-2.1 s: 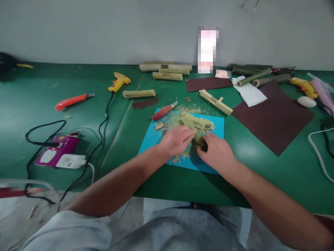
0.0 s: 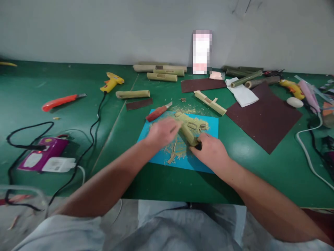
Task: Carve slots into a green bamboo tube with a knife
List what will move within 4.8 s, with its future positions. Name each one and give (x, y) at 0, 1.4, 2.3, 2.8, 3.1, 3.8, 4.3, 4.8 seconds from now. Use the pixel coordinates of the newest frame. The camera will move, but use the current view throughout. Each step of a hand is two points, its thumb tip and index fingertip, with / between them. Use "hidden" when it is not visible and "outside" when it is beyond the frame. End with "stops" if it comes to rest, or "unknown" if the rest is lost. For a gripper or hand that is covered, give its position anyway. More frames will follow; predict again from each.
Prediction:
thin metal knife blade: (175, 128) (179, 135) (178, 132) (177, 127) (183, 138) (184, 141) (172, 122) (176, 127)
left hand: (183, 130)/(186, 130) (187, 136)/(190, 135) (182, 127)/(186, 124) (183, 127)/(185, 126) (188, 137)/(193, 135) (186, 132)/(190, 130) (178, 123)/(182, 121) (182, 126)/(186, 125)

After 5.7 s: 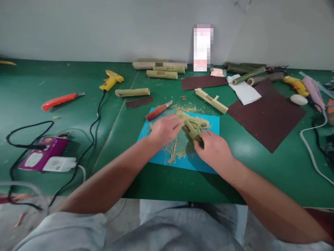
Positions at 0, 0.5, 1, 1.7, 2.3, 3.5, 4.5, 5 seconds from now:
left hand: (184, 127)/(188, 124) (181, 122)/(184, 120) (182, 123)/(185, 122) (181, 121)/(184, 119) (183, 124)/(187, 121) stops

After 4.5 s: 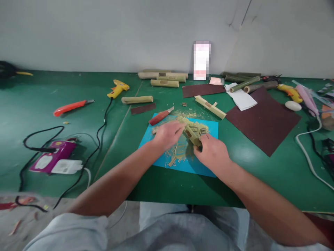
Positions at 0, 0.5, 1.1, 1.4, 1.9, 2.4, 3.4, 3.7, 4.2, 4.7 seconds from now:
thin metal knife blade: (178, 131) (180, 135) (174, 126) (175, 126) (179, 132) (173, 127) (176, 128) (177, 130) (180, 134) (171, 125)
left hand: (182, 127)/(185, 125) (183, 128)/(187, 127) (182, 128)/(186, 126) (181, 126)/(184, 124) (183, 127)/(186, 125) (177, 123)/(182, 120) (182, 128)/(185, 127) (181, 128)/(185, 125) (182, 129)/(186, 126) (175, 123)/(179, 120)

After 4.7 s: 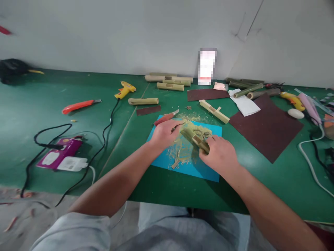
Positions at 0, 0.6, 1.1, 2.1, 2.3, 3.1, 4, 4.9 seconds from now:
thin metal knife blade: (176, 128) (182, 132) (178, 136) (179, 125) (179, 125) (181, 129) stops
left hand: (180, 126)/(184, 123) (185, 129)/(188, 127) (184, 131)/(188, 128) (182, 125)/(185, 118) (181, 125)/(184, 125) (180, 126)/(188, 124) (184, 133)/(186, 130) (185, 132)/(190, 127)
right hand: (203, 149)/(206, 146) (198, 143)/(200, 144) (198, 143)/(200, 144) (199, 143)/(202, 144) (201, 143)/(203, 140) (197, 142)/(198, 140) (193, 142)/(196, 139) (193, 142)/(197, 141)

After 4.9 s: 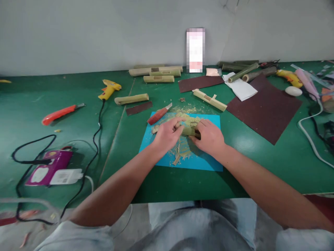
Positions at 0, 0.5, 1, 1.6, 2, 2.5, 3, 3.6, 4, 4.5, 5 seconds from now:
thin metal knife blade: (180, 125) (183, 122) (181, 125) (182, 121) (180, 121) (180, 124) (175, 119) (178, 125) (179, 124) (179, 121) (176, 124)
left hand: (183, 126)/(187, 121) (183, 125)/(187, 116) (184, 126)/(188, 118) (183, 124)/(188, 115) (184, 124)/(187, 115) (183, 126)/(187, 117) (179, 120)/(183, 113) (183, 126)/(188, 118) (183, 126)/(186, 115) (183, 121)/(184, 108) (181, 126)/(183, 114)

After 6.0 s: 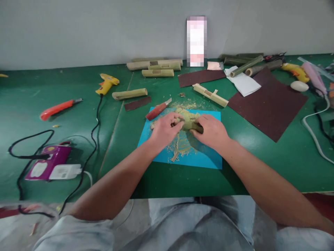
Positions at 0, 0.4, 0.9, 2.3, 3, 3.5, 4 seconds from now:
thin metal knife blade: (178, 121) (179, 119) (179, 120) (179, 121) (180, 119) (178, 121) (173, 115)
left hand: (183, 123)/(183, 120) (184, 121)/(185, 120) (184, 120)/(185, 118) (184, 121)/(185, 120) (185, 120)/(186, 119) (182, 123)/(184, 121) (176, 115)/(177, 107)

